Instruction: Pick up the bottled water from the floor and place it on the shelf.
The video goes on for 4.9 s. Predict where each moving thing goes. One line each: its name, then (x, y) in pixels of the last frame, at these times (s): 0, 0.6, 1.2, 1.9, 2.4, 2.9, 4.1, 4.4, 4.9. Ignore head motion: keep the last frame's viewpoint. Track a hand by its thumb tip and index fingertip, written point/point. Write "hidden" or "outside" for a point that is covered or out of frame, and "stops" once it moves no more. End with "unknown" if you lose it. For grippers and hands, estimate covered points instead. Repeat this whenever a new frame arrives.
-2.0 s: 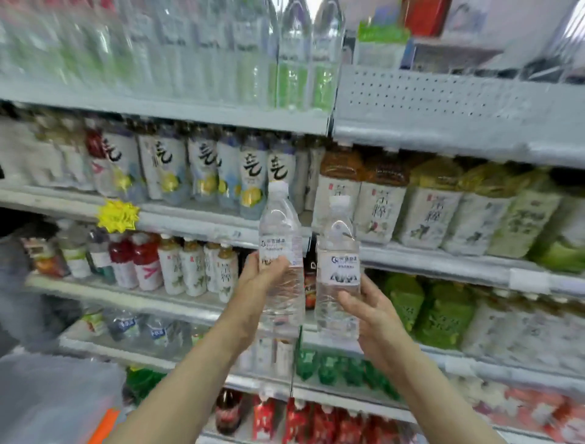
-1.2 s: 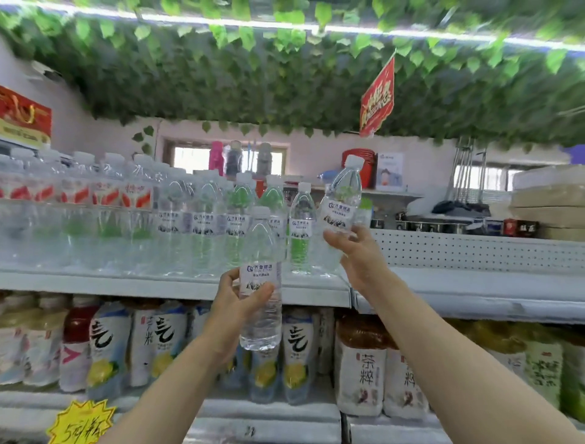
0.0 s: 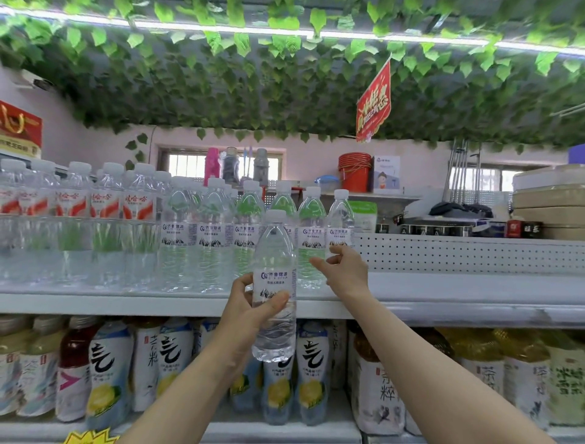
clear water bottle with white label: (340, 234) (353, 232) hidden hidden hidden hidden hidden hidden hidden
clear water bottle with white label: (274, 287) (335, 246) (350, 236) (343, 239) (343, 241) (341, 241) (338, 240) (337, 240) (341, 236)
left hand: (292, 296)/(268, 274) (355, 255)/(323, 240) (342, 252)/(318, 241) (340, 253)/(312, 245) (361, 222)/(331, 188) (355, 230)/(341, 184) (326, 229)/(321, 199) (324, 234)/(319, 205) (342, 231)/(338, 185)
right hand: (309, 256)/(328, 249) (333, 281)/(339, 262) (337, 267)/(349, 254) (333, 262)/(345, 253) (333, 265)/(346, 255) (331, 268)/(343, 256) (328, 267)/(340, 255) (331, 270)/(341, 258) (364, 260)/(381, 242)

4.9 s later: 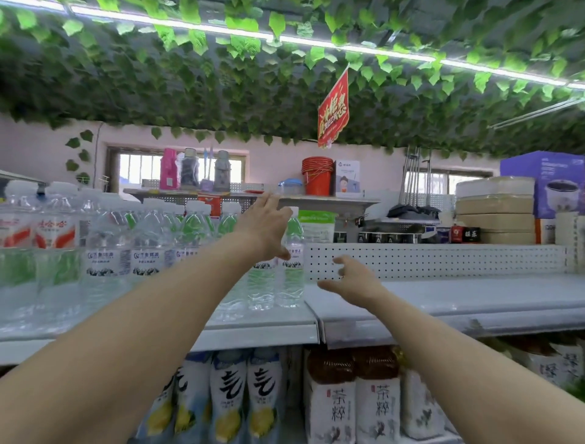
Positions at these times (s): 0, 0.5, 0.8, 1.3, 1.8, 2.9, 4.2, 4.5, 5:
left hand: (293, 255)/(289, 206) (472, 423)/(389, 365) unknown
right hand: (316, 283)/(334, 262) (507, 428)/(487, 335) outside unknown

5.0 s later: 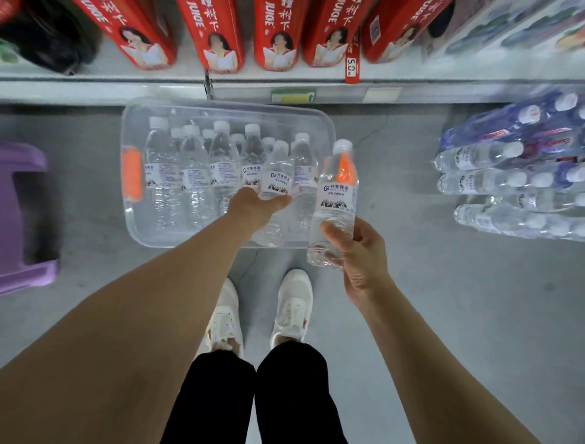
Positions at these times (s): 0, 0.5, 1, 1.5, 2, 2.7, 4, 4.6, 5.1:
clear water bottle with white label: (334, 204) (306, 185) hidden hidden hidden hidden hidden hidden hidden
clear water bottle with white label: (274, 190) (150, 237) hidden hidden hidden hidden hidden hidden hidden
left hand: (290, 195)/(270, 202) (175, 261)/(195, 251) unknown
right hand: (323, 226)/(325, 217) (277, 242)/(297, 214) unknown

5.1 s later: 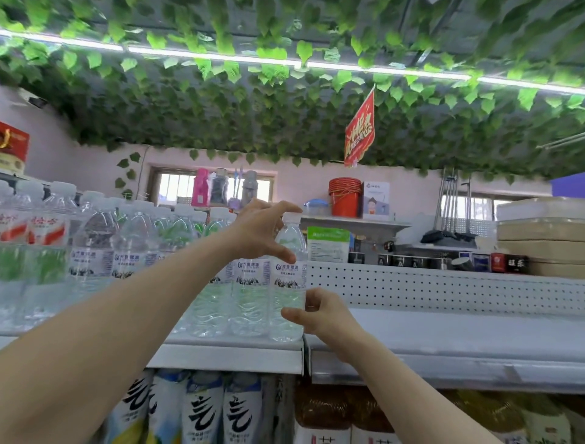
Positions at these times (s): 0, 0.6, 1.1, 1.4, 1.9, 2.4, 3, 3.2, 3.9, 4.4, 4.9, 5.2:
left hand: (299, 259)/(300, 206) (299, 261)/(298, 206) (300, 262)/(300, 205) (299, 258)/(286, 195) (298, 358)/(248, 295) unknown
right hand: (280, 310)/(291, 304) (282, 311)/(289, 301) (282, 314)/(289, 307) (293, 292)/(315, 279) (411, 370)/(417, 305) unknown

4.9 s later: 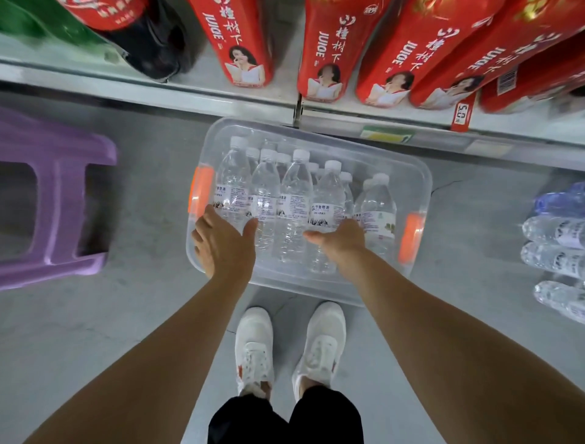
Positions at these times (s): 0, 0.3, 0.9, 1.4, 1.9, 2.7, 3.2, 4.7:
clear water bottle with white label: (325, 218) (325, 218) (344, 222) (354, 252) hidden hidden hidden hidden
clear water bottle with white label: (230, 195) (230, 197) (249, 207) (261, 245) hidden hidden hidden hidden
left hand: (254, 217)/(208, 206) (250, 211)/(215, 210) (267, 214)/(241, 219) (288, 246)/(271, 256) unknown
right hand: (299, 231)/(331, 229) (305, 231)/(316, 228) (326, 235)/(334, 229) (331, 267)/(339, 255) unknown

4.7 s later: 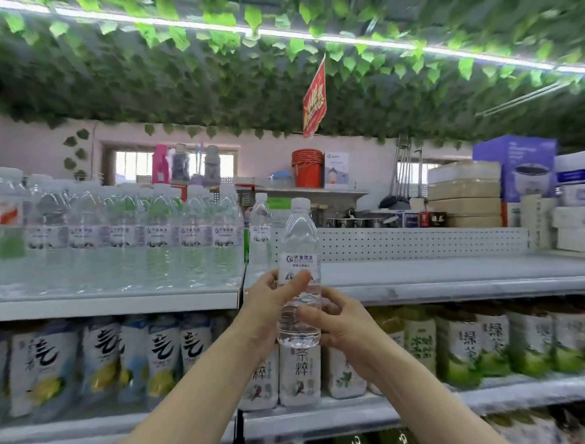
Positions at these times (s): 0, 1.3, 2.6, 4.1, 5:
clear water bottle with white label: (299, 274) (292, 230) (288, 234) (313, 243) hidden
left hand: (314, 278)/(305, 277) (295, 224)/(290, 186) (291, 221)/(286, 187) outside outside
right hand: (296, 311)/(301, 290) (291, 256)/(289, 245) (287, 256)/(292, 251) (340, 441)/(339, 401) outside

